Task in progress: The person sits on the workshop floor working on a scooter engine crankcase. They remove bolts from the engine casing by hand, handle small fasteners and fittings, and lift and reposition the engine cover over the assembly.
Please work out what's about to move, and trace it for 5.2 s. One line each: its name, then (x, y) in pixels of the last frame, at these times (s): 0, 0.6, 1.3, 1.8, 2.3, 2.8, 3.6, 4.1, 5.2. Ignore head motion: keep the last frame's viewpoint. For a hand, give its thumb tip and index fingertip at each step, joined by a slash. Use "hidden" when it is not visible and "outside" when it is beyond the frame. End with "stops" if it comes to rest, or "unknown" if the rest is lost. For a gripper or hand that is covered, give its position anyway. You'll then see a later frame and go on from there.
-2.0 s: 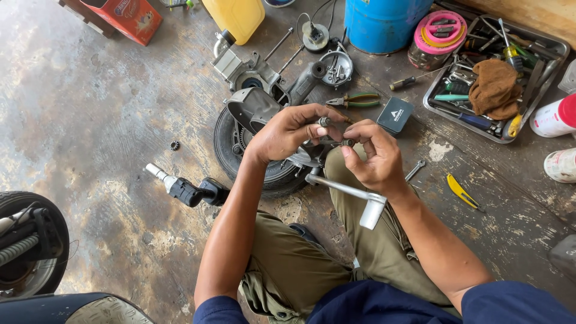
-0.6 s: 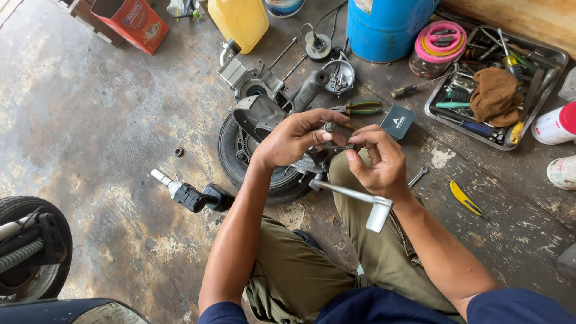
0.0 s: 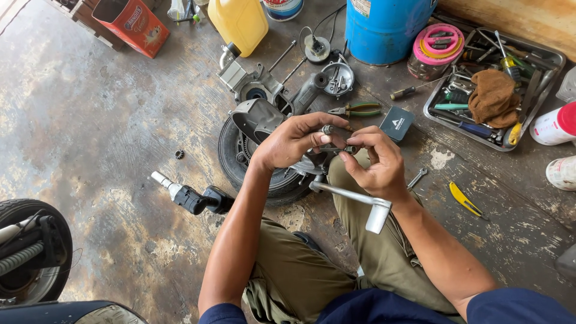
left hand: (328, 138)/(343, 124) (329, 139)/(342, 126) (329, 137)/(343, 124) (332, 138)/(347, 127) (332, 137)/(342, 133) (333, 137)/(338, 136) (333, 136)/(341, 136) (334, 136)/(343, 135) (333, 139)/(336, 137)
right hand: (343, 153)/(351, 141) (339, 154)/(346, 145) (338, 153)/(349, 140) (350, 155)/(351, 140) (349, 155)/(355, 140) (354, 155)/(355, 140) (351, 152)/(353, 141) (350, 153)/(355, 142) (327, 134)/(330, 124)

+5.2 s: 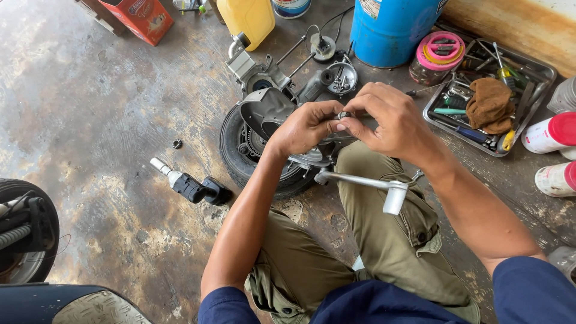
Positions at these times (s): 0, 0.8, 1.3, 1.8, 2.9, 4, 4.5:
grey metal crankcase half with studs and kick-start lever: (292, 133) (294, 131) (294, 132) (294, 129) (289, 135) (316, 134) (317, 133)
left hand: (346, 126)/(349, 125) (348, 125)/(355, 124) (348, 126)/(354, 124) (351, 122)/(344, 107) (333, 123)/(327, 110) (321, 152)/(320, 146) (322, 147)/(320, 142)
right hand: (343, 119)/(346, 110) (368, 142)/(366, 133) (359, 142)/(362, 132) (360, 139)/(368, 132) (346, 134)/(352, 127) (346, 164)/(344, 154) (340, 161)/(342, 150)

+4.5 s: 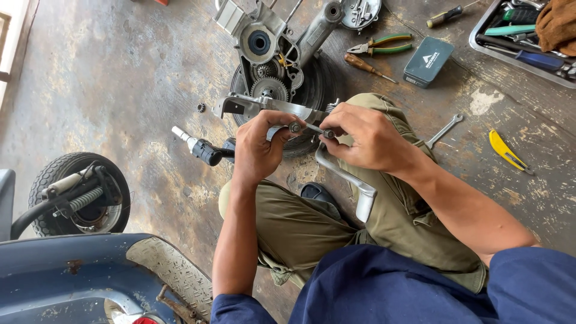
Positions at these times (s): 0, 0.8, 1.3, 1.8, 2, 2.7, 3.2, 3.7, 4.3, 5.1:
grey metal crankcase half with studs and kick-start lever: (288, 112) (285, 111) (286, 110) (283, 113) (279, 113) (277, 121) (275, 121) (262, 152) (291, 131) (339, 98)
left hand: (297, 126)/(293, 122) (299, 126)/(295, 120) (295, 125)/(311, 125) (285, 120)/(272, 96) (294, 120)/(283, 111) (296, 114)/(278, 119) (289, 114)/(275, 117) (238, 144)/(207, 152) (196, 151)/(145, 126) (260, 123)/(244, 52)
right hand: (321, 138)/(320, 127) (327, 134)/(322, 126) (327, 134)/(322, 124) (320, 130)/(316, 122) (314, 132)/(314, 122) (304, 146)/(304, 135) (297, 160)/(295, 138) (317, 106)/(314, 99) (313, 93)/(310, 112) (345, 87)/(358, 73)

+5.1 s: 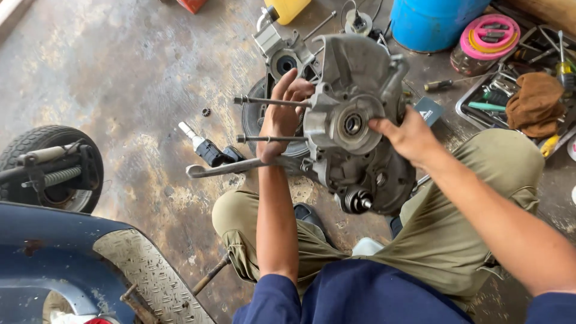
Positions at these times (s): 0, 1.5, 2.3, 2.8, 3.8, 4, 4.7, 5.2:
grey metal crankcase half with studs and kick-start lever: (360, 124) (377, 78) (402, 81) (400, 78) (391, 78) (390, 79) (383, 83) (383, 83)
left hand: (301, 125)/(296, 63) (284, 125)/(303, 113) (271, 113)/(286, 106) (265, 113)/(277, 99) (262, 115)/(264, 107) (261, 115)/(263, 108) (260, 118)/(273, 100) (246, 124)/(267, 108)
right hand: (362, 118)/(372, 110) (380, 81)/(416, 16) (420, 74)/(470, 3) (419, 76)/(446, 16) (407, 72)/(456, 11) (403, 72)/(453, 13) (395, 78)/(456, 13) (400, 77)/(448, 12)

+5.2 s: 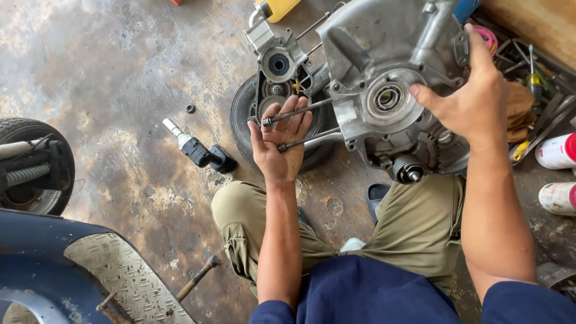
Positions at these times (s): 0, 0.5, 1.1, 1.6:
grey metal crankcase half with studs and kick-start lever: (398, 93) (396, 94) (399, 92) (408, 103)
left hand: (249, 122)/(274, 107) (249, 121)/(273, 117) (253, 120)/(276, 115) (244, 109)/(268, 99)
right hand: (413, 88)/(467, 28) (412, 89)/(466, 29) (416, 89)/(470, 30) (425, 93)/(458, 53)

